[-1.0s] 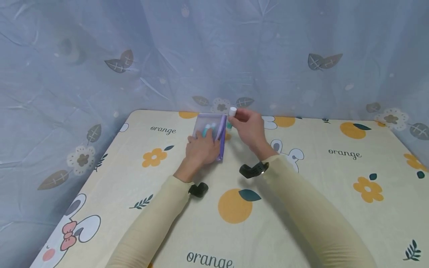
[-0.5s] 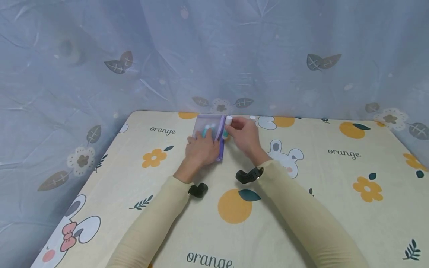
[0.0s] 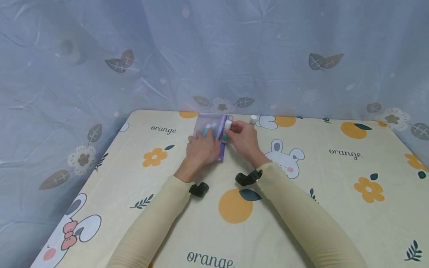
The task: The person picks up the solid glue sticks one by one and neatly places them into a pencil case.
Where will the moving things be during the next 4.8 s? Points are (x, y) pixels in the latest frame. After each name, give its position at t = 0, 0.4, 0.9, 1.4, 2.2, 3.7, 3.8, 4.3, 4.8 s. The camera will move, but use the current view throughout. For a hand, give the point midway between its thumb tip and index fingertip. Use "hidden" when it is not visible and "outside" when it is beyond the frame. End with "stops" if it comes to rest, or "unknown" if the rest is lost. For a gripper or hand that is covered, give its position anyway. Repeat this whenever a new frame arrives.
right hand: (225, 127) (225, 127) (227, 127) (225, 130) (223, 133) (229, 122) (230, 122) (232, 117) (233, 115)

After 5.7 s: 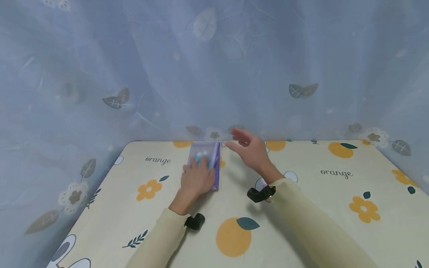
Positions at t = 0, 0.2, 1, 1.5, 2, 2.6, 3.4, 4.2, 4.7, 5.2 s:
right hand: (228, 136) (230, 135) (242, 131) (247, 132) (247, 135) (243, 143) (244, 145) (242, 145) (239, 145) (236, 146)

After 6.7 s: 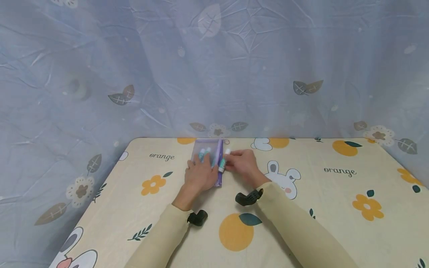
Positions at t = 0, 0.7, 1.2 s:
right hand: (225, 154) (220, 159) (218, 160)

